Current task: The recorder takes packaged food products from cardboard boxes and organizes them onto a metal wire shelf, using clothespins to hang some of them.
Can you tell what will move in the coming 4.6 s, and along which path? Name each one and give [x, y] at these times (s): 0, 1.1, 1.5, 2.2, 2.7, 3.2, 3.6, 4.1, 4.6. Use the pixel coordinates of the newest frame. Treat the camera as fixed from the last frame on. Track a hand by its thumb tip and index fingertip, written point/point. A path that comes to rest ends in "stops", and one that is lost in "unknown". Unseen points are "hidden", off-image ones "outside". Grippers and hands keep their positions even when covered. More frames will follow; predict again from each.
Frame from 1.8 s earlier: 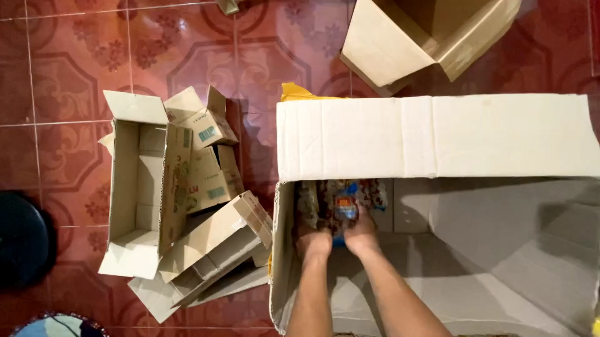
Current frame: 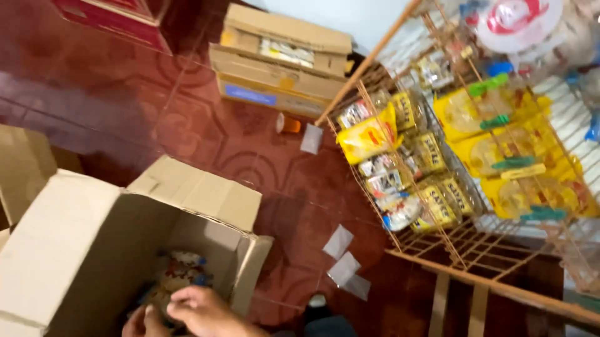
right hand: [173, 311]/[173, 308] [370, 180]/[365, 177] [424, 181]/[421, 176] outside/[597, 160] [596, 125]/[581, 132] outside/[598, 127] outside outside outside

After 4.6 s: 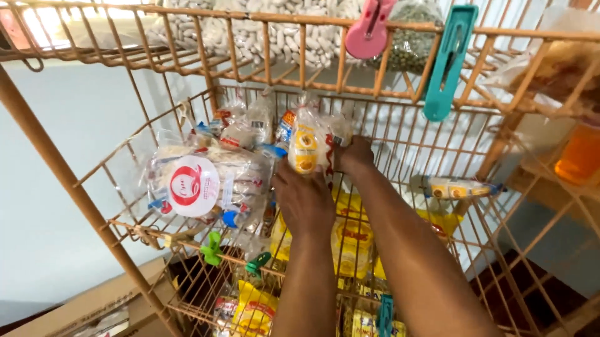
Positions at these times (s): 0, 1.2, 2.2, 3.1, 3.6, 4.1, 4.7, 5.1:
clear noodle packet with yellow pictures: [308, 143] [51, 311] hidden hidden hidden hidden hidden hidden
clear noodle packet with barcode: [339, 129] [282, 190] hidden hidden hidden hidden hidden hidden
left hand: [317, 169]/[280, 158] [134, 334]/[28, 329] unknown
right hand: [330, 145]/[342, 143] [291, 208]/[307, 178] unknown

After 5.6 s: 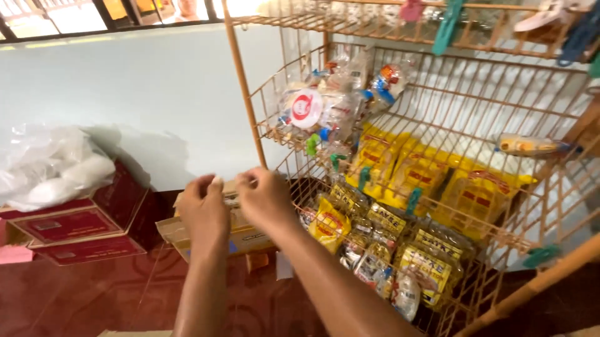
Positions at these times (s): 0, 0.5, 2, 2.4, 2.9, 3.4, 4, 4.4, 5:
large clear noodle bag with red Q logo: [312, 110] [312, 110] [312, 110] [321, 91] [318, 99] [320, 100] [314, 104] [313, 101] [332, 109]
small blue-edged noodle packet: hidden hidden hidden hidden hidden [371, 105] [382, 96] [375, 145] [391, 121]
left hand: [214, 182]/[210, 180] [312, 123]/[307, 126] [313, 126]/[310, 127] [312, 106]/[285, 116] [313, 109]/[299, 118] [318, 114]/[301, 119] [312, 117]/[295, 122] [311, 115]/[300, 119] [321, 118]/[317, 118]
right hand: [236, 178]/[241, 182] [336, 127]/[339, 130] [324, 125]/[346, 119] [343, 113]/[345, 115] [358, 113]/[362, 116] [375, 113]/[376, 117] [391, 101]/[396, 101] [385, 139]/[396, 138] [382, 130]/[408, 124]

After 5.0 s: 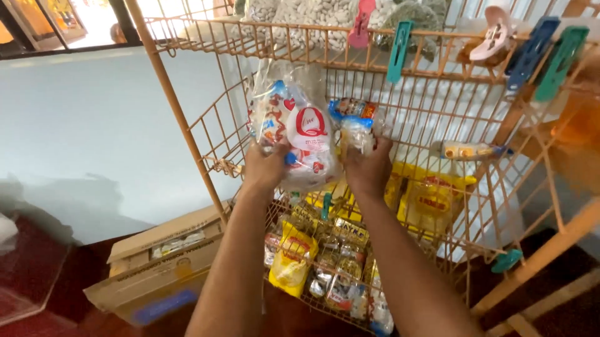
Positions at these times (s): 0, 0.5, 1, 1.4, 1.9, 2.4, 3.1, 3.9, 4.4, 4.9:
large clear noodle bag with red Q logo: [295, 129] [267, 140] [130, 233] outside outside outside outside outside hidden hidden
small blue-edged noodle packet: [359, 137] [336, 135] [193, 177] [11, 320] outside outside outside outside hidden hidden
left hand: [287, 142]/[281, 141] [262, 163]/[251, 158] [116, 267]/[102, 257] outside outside outside outside outside outside outside
right hand: [352, 147]/[376, 138] [334, 146]/[354, 129] [190, 193]/[207, 169] outside/[31, 308] outside outside outside outside outside outside

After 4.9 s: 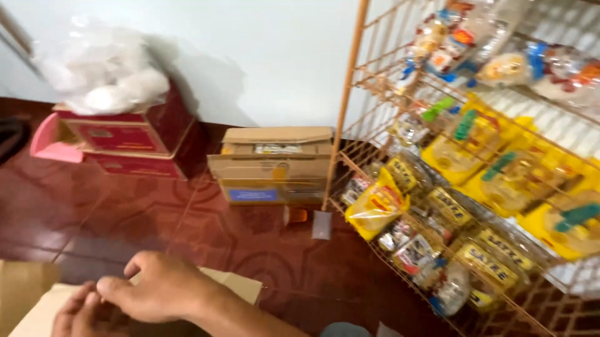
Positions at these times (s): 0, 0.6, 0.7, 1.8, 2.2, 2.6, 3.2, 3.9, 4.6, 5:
blue-edged noodle packet with orange label: [567, 73] [567, 73] [567, 73] [567, 73] [567, 73] [567, 73] [567, 73] [570, 64] [547, 69] [554, 68]
left hand: [96, 298]/[96, 289] [353, 126]/[347, 119] [422, 109]/[415, 102] [596, 118]/outside [597, 120]/outside [593, 118]/outside [585, 104]/[576, 76] outside [581, 111]/outside outside
right hand: [106, 289]/[135, 281] [406, 101]/[402, 110] [482, 85]/[472, 97] outside outside outside outside outside outside outside

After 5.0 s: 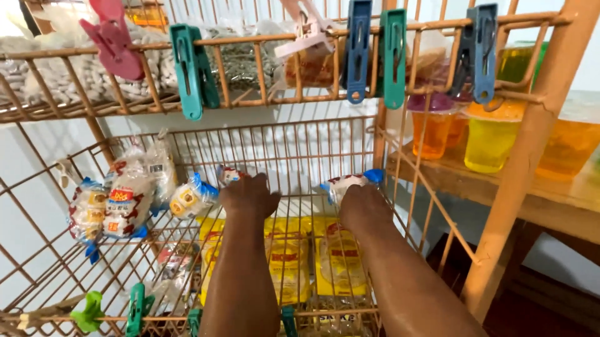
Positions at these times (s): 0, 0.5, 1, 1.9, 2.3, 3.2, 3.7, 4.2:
blue-edged noodle packet with orange label: [234, 178] [282, 204] [277, 206] [191, 214] outside hidden hidden hidden
small blue-edged noodle packet: [352, 185] [343, 189] [324, 209] [281, 229] outside hidden hidden hidden
left hand: [273, 196]/[259, 185] [295, 183]/[284, 180] [274, 205]/[257, 202] [192, 277]/[155, 243] unknown
right hand: [352, 207]/[353, 200] [345, 207]/[353, 187] [330, 200]/[350, 197] [289, 235]/[304, 220] outside unknown

